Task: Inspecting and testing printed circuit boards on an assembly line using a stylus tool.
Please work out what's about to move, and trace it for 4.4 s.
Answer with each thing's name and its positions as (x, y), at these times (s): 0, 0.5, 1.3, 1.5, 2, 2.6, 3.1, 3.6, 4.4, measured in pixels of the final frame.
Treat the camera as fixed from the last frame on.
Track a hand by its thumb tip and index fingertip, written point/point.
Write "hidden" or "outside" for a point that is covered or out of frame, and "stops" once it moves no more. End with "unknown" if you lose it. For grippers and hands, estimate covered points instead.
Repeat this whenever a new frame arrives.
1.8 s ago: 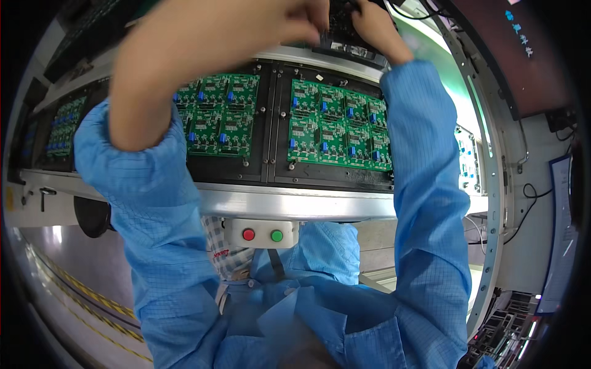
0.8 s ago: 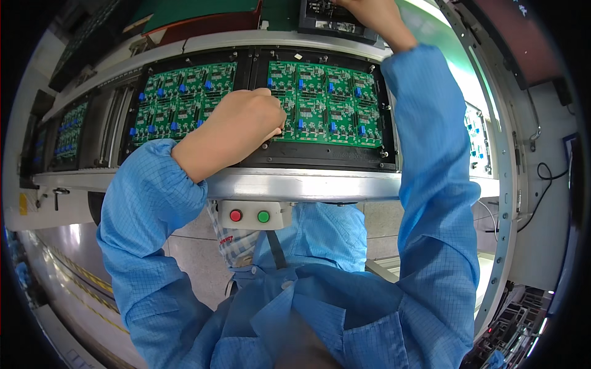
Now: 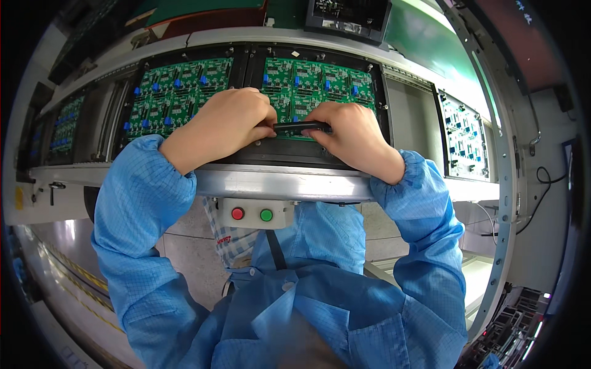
black stylus: (301, 126) (306, 130) outside outside (405, 113) (407, 133) (402, 141) (422, 133) (413, 126)
left hand: (268, 132)/(268, 122) (343, 19)/(334, 14) (353, 9)/(349, 8) (362, 5)/(359, 2) (347, 56)/(342, 60) (378, 126)/(372, 123) (384, 135)/(379, 129) (384, 137)/(378, 132) (371, 132)/(367, 126)
right hand: (309, 132)/(309, 121) (322, 135)/(324, 115) (364, 1)/outside outside (404, 118)/(400, 107) (410, 141)/(407, 132) (419, 145)/(412, 138) (431, 139)/(427, 134) (421, 133)/(416, 126)

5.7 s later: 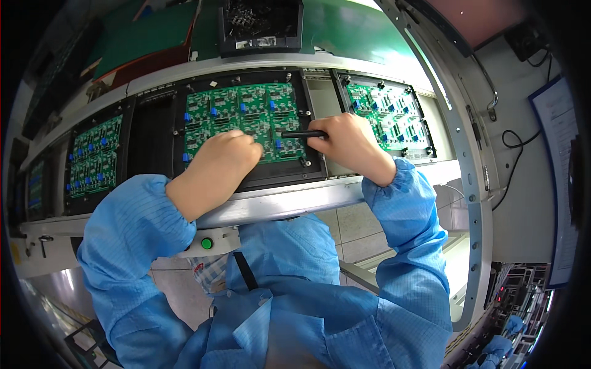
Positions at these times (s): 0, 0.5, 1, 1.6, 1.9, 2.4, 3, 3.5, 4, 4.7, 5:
black stylus: (303, 135) (271, 129) (172, 37) (150, 66) (140, 77) (154, 82) (164, 73) (151, 98) (133, 112) (104, 151) (109, 158)
black carrier tray with green circuit boards: (242, 125) (225, 128) (194, 135) stops
left hand: (253, 162)/(252, 157) (226, 165)/(230, 157) (152, 48)/(150, 43) (183, 39)/(180, 39) (184, 41)/(179, 41) (187, 44)/(189, 45) (201, 28)/(199, 31) (202, 23)/(200, 23) (109, 49)/(107, 47) (92, 122)/(100, 119) (92, 124)/(100, 123)
right hand: (310, 141)/(311, 132) (279, 134)/(284, 127) (149, 43)/(164, 54) (142, 88)/(155, 74) (133, 105)/(140, 89) (145, 105)/(157, 92) (156, 100)/(166, 86) (142, 126)/(155, 110) (128, 141)/(139, 123) (99, 179)/(108, 167) (106, 182)/(113, 168)

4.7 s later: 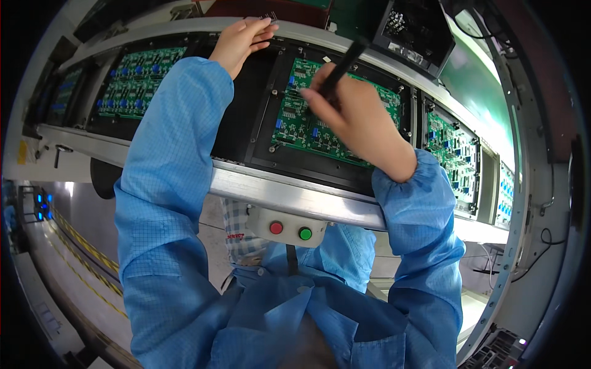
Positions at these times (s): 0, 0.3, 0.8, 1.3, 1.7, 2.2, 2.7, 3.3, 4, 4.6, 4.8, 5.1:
black stylus: (339, 71) (323, 82) (300, 82) (342, 19) (324, 16) (318, 29) (288, 49) (265, 85) (291, 82) (331, 10) (323, 20) (298, 45)
small black electronic component: (271, 17) (269, 22) (255, 22) (232, 13) (228, 8) (213, 13) (222, 13) (225, 15) (227, 12) outside outside hidden
left hand: (267, 21)/(271, 25) (263, 23)/(267, 30) (253, 24)/(256, 29) (224, 14)/(232, 19) (220, 11)/(229, 17) (210, 15)/(220, 20) (216, 14)/(225, 21) (221, 16)/(226, 23) (217, 15)/(222, 22) (194, 3)/(200, 9) (191, 1)/(197, 7) (188, 3)/(194, 8)
right hand: (301, 98)/(316, 92) (295, 107)/(312, 96) (267, 115)/(282, 101) (309, 30)/(323, 29) (292, 37)/(313, 33) (287, 44)/(304, 43) (267, 69)/(279, 61) (241, 113)/(259, 98) (254, 116)/(272, 105) (300, 30)/(313, 27) (296, 36)/(313, 34) (277, 62)/(295, 55)

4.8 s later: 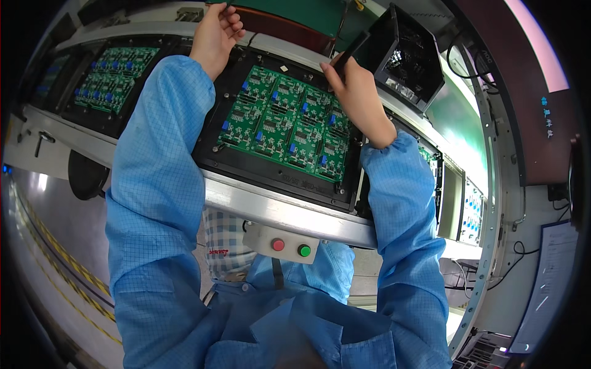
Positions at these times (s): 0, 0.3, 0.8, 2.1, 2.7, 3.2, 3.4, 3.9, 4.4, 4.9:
black stylus: (348, 54) (325, 75) (351, 71) (276, 89) (266, 114) (239, 118) (305, 76) (316, 54) (318, 72) (322, 64)
left hand: (218, 6)/(223, 13) (216, 7)/(221, 14) (197, 6)/(203, 12) (160, 9)/(165, 14) (136, 28)/(140, 33) (133, 22)/(138, 26) (142, 22)/(148, 27) (137, 24)/(144, 28) (131, 28)/(137, 31) (128, 29)/(133, 32)
right hand: (323, 65)/(335, 65) (305, 88)/(319, 83) (322, 82)/(335, 79) (248, 110)/(260, 101) (240, 130)/(254, 121) (221, 142)/(232, 133) (276, 85)/(290, 84) (291, 67)/(307, 68) (284, 85)/(300, 82) (288, 81)/(301, 77)

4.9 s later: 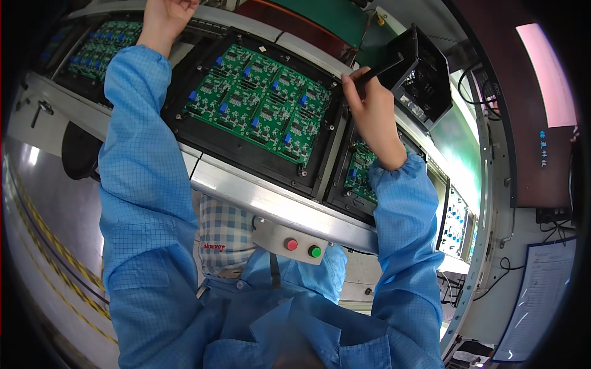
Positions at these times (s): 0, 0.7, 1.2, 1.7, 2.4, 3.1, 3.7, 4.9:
black stylus: (374, 73) (325, 77) (353, 100) (326, 106) (404, 86) (373, 93) (396, 107) (439, 102)
black carrier tray with green circuit boards: (380, 168) (380, 168) (380, 168) (380, 168) (380, 168) (380, 168) (380, 168) (427, 179)
left hand: outside outside (130, 1)/(134, 4) (129, 6)/(134, 8) outside (125, 6)/(131, 6) (124, 4)/(130, 4) (415, 206)/(408, 208)
right hand: (338, 81)/(349, 81) (292, 93)/(306, 88) (308, 111)/(320, 108) (281, 124)/(296, 117) (384, 84)/(389, 88) (352, 94)/(361, 93) (370, 110)/(377, 107) (441, 105)/(445, 104)

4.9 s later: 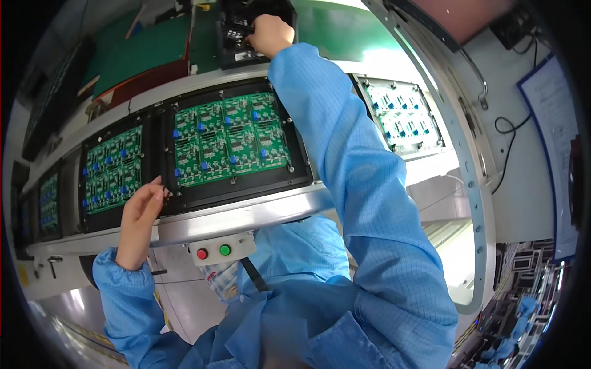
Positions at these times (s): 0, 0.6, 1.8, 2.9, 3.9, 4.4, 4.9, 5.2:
black stylus: (247, 39) hidden (264, 149) (271, 145) (275, 150) hidden hidden hidden
black carrier tray with green circuit boards: (229, 137) (294, 123) stops
left hand: (160, 191)/(168, 192) (233, 160)/(241, 160) (236, 149)/(237, 144) (246, 152)/(244, 147) (252, 152)/(249, 149) (259, 153)/(257, 150) (258, 153)/(257, 150) (263, 151)/(257, 152)
right hand: (248, 40)/(258, 33) (294, 26)/(302, 28) (275, 151)/(270, 143) (281, 149)/(280, 141) (287, 152)/(285, 145) (297, 40)/(300, 39) (293, 40)/(297, 36) (300, 38)/(305, 33)

